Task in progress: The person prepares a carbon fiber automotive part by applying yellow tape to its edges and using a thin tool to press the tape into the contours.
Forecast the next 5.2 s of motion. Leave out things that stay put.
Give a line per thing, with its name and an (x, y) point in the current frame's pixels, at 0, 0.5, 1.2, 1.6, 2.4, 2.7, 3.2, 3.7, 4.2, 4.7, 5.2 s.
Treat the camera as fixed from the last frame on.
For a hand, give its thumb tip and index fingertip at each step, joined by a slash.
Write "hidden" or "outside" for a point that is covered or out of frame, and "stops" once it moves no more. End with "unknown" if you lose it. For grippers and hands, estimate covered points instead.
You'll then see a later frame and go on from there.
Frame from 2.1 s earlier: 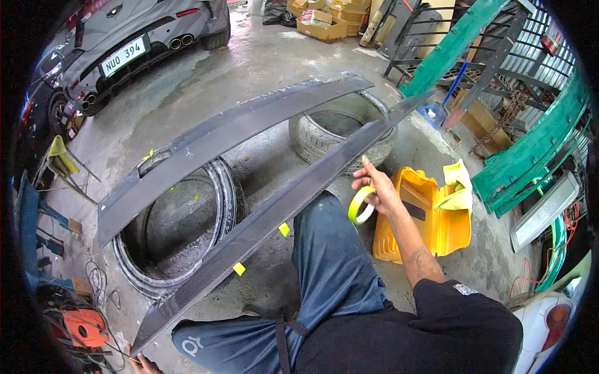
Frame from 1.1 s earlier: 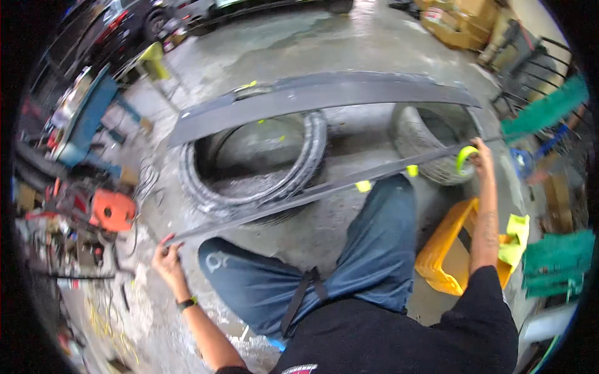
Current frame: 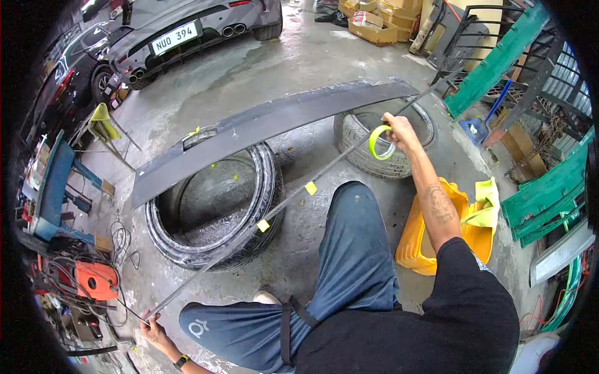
long carbon fiber trim panel: (285, 200) (275, 215) (272, 229) (233, 258) (243, 244) (243, 251) (241, 258) stops
neon yellow tape roll: (382, 142) (372, 168) (413, 173) (332, 296) (156, 274) (168, 280) stops
thin metal rod tool: (134, 313) (126, 326) (144, 351) (172, 365) (146, 351) (144, 344) (145, 348) (146, 349) (143, 346) (137, 334) (165, 360)
left hand: (150, 314)/(147, 311) (144, 328)/(138, 322) (153, 345)/(155, 341) (168, 364)/(177, 347) (151, 333)/(152, 330) (154, 326)/(155, 324) (156, 329)/(155, 327) (158, 329)/(156, 327) (158, 327)/(157, 325) (156, 325)/(156, 322) (166, 330)/(162, 330)
right hand: (382, 115)/(384, 125) (368, 141)/(373, 150) (405, 138)/(401, 147) (321, 265)/(328, 267) (163, 310)/(157, 294) (179, 322)/(165, 294) stops

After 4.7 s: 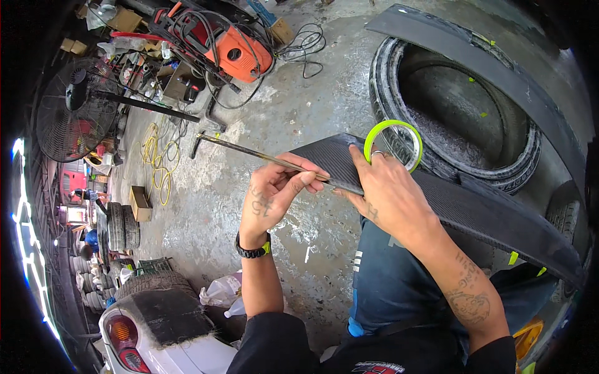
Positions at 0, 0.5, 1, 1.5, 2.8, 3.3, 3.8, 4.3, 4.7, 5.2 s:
thin metal rod tool: (264, 156) (271, 221) (271, 159) (260, 175) (262, 169) (265, 196) (261, 200) (264, 210) (266, 213) (270, 216)
left hand: (311, 172)/(315, 167) (318, 191)/(315, 187) (329, 174)/(321, 172) (305, 168)/(310, 174) (312, 165)/(315, 172) (298, 180)/(307, 180) (309, 179)/(313, 180) (312, 180)/(316, 184) (309, 181)/(314, 184) (312, 185)/(316, 184)

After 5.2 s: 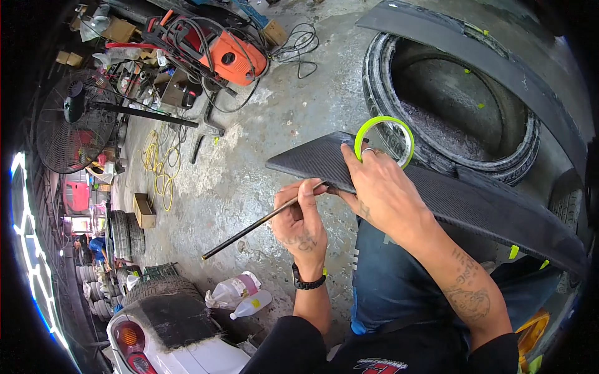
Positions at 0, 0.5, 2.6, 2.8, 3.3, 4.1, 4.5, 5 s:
neon yellow tape roll: (385, 142) (385, 142) (376, 134) (368, 136) (389, 132) (378, 138) (375, 138) (362, 136)
thin metal rod tool: (266, 218) (264, 198) (273, 205) (270, 207) (264, 211) (259, 185) (257, 190) (267, 205)
left hand: (306, 185)/(310, 184) (295, 181)/(305, 178) (300, 188)/(311, 188) (310, 191)/(320, 191) (300, 183)/(311, 185) (307, 174)/(311, 176) (291, 176)/(303, 176) (295, 191)/(302, 183)
right hand: (344, 190)/(353, 148) (342, 190)/(354, 147) (336, 193)/(337, 161) (336, 195)/(334, 181) (347, 166)/(351, 159) (352, 182)/(341, 172) (356, 181)/(336, 173) (326, 198)/(329, 187)

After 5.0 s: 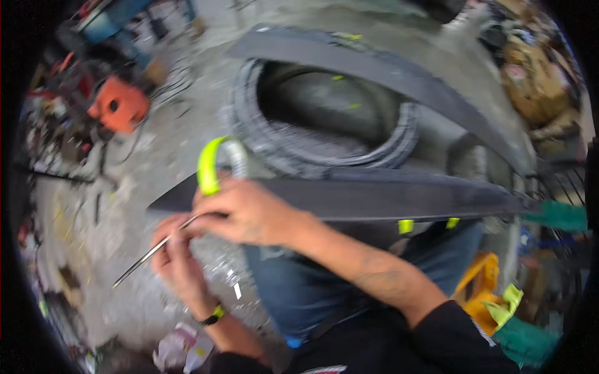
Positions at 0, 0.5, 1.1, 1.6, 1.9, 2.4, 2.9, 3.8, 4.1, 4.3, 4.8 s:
long carbon fiber trim panel: (360, 198) (347, 199) (346, 202) (345, 200) (344, 199) stops
neon yellow tape roll: (222, 164) (243, 154) (244, 164) stops
thin metal rod tool: (154, 249) (141, 247) (142, 241) (143, 240) (140, 216) (160, 260) (192, 285) (140, 216) (143, 227) (141, 227) (138, 223)
left hand: (175, 230)/(180, 221) (174, 222)/(175, 212) (191, 225)/(191, 213) (191, 226)/(192, 217) (186, 217)/(190, 210) (196, 228)/(192, 219) (204, 227)/(197, 221) (187, 203)/(188, 213) (177, 204)/(187, 214) (177, 206)/(187, 211) (183, 206)/(191, 210)
right hand: (202, 230)/(202, 220) (212, 205)/(213, 189) (223, 227)/(215, 198) stops

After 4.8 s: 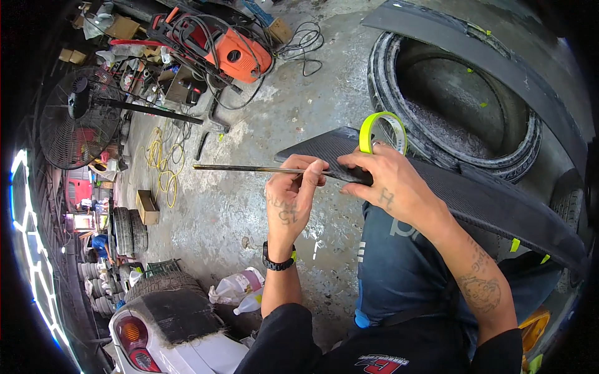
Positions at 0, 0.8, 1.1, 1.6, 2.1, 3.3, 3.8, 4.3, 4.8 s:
thin metal rod tool: (262, 169) (264, 170) (279, 193) (284, 207) (279, 208) (269, 211) (266, 192) (266, 195) (268, 201)
left hand: (318, 163)/(323, 169) (319, 161)/(326, 175) (308, 168)/(326, 171) (312, 187)/(329, 189) (311, 189)/(324, 186) (323, 182)/(319, 176) stops
right hand: (349, 190)/(349, 161) (349, 190)/(348, 162) (350, 189)/(350, 160) (348, 193)/(346, 183) (348, 191)/(346, 181) (348, 191)/(351, 162) stops

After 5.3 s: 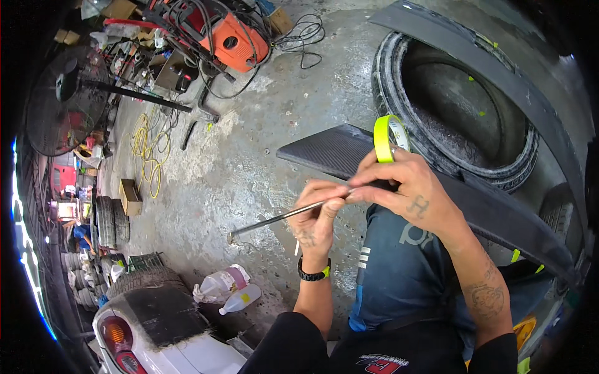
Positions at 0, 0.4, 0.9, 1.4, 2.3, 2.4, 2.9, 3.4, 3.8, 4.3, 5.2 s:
neon yellow tape roll: (391, 138) (411, 134) (401, 144) (402, 144) (400, 143) (402, 143) (383, 131) (492, 267) (487, 296) stops
thin metal rod tool: (292, 214) (268, 198) (271, 161) (283, 216) (290, 225) (314, 222) (281, 242) (362, 305) (284, 261) (268, 173) (307, 134)
left hand: (338, 199)/(339, 187) (314, 184)/(322, 176) (334, 167)/(335, 171) (339, 182)/(340, 181) (335, 187)/(336, 181) (340, 187)/(339, 180) (304, 224)/(315, 209) (422, 318)/(431, 303) (350, 246)/(357, 238) (327, 170)/(331, 166) (351, 162)/(336, 167)
right hand: (359, 200)/(358, 180) (369, 175)/(379, 171) (364, 196)/(372, 174) (364, 196)/(370, 173) (363, 194)/(367, 169) (363, 193)/(367, 168) (349, 156)/(364, 158) (436, 317)/(446, 304) (446, 337)/(450, 334) (447, 323)/(450, 319) (450, 319)/(451, 316)

